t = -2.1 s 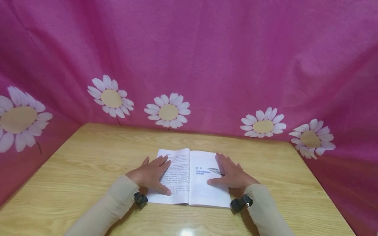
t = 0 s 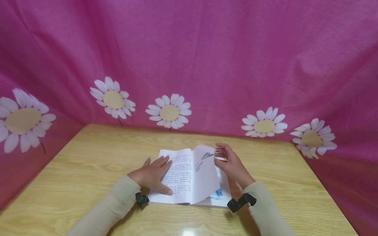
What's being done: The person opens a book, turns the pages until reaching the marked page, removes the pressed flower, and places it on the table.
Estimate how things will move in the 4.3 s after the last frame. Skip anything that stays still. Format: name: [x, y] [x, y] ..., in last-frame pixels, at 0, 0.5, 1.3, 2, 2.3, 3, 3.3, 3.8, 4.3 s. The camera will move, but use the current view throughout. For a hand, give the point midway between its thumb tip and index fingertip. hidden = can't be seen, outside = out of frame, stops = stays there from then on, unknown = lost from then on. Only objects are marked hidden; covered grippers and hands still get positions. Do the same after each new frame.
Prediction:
left hand: [176, 174] [176, 173] [170, 156] [162, 144] [172, 150] [173, 169] [172, 171] [171, 171] unknown
right hand: [216, 150] [207, 160] [191, 169] [188, 174] [187, 175] [188, 173] [190, 169] [202, 163] [211, 164]

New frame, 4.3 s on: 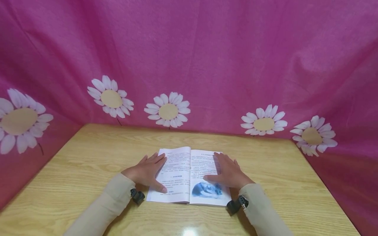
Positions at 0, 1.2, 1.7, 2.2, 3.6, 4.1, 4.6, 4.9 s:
right hand: [210, 162] [210, 154] [213, 149] [214, 150] [190, 170] stops

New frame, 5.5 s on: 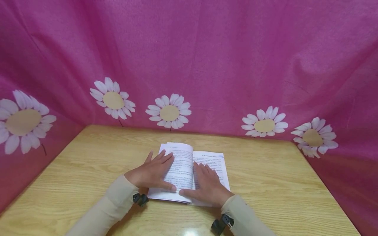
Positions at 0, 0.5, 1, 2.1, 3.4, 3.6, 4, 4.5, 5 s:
right hand: [190, 173] [190, 169] [191, 168] [207, 159] [212, 163] unknown

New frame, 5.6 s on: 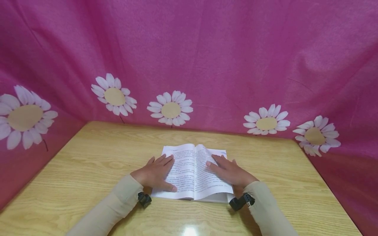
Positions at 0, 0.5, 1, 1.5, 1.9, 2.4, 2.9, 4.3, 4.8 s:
right hand: [210, 157] [213, 147] [215, 147] [208, 155] [192, 165] [191, 169] [189, 170] [208, 160] [215, 161]

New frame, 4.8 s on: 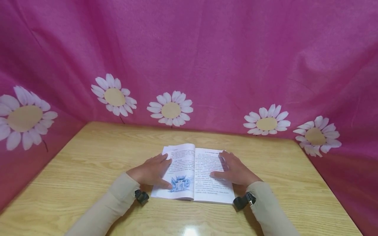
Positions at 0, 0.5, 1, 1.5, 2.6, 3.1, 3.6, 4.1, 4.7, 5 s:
right hand: [215, 161] [216, 162] [216, 161] [214, 155] [222, 147] [208, 159] [205, 164] [201, 166] [198, 168] [198, 169]

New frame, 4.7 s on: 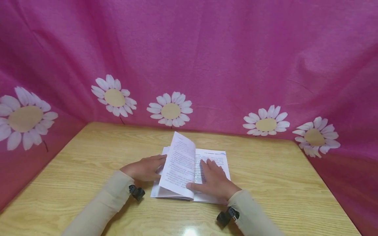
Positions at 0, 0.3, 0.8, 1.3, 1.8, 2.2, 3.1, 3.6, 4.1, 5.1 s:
left hand: [171, 166] [170, 161] [176, 155] [180, 168] [178, 173] stops
right hand: [197, 169] [197, 169] [196, 169] [197, 169] [198, 167] [197, 166] [214, 162] stops

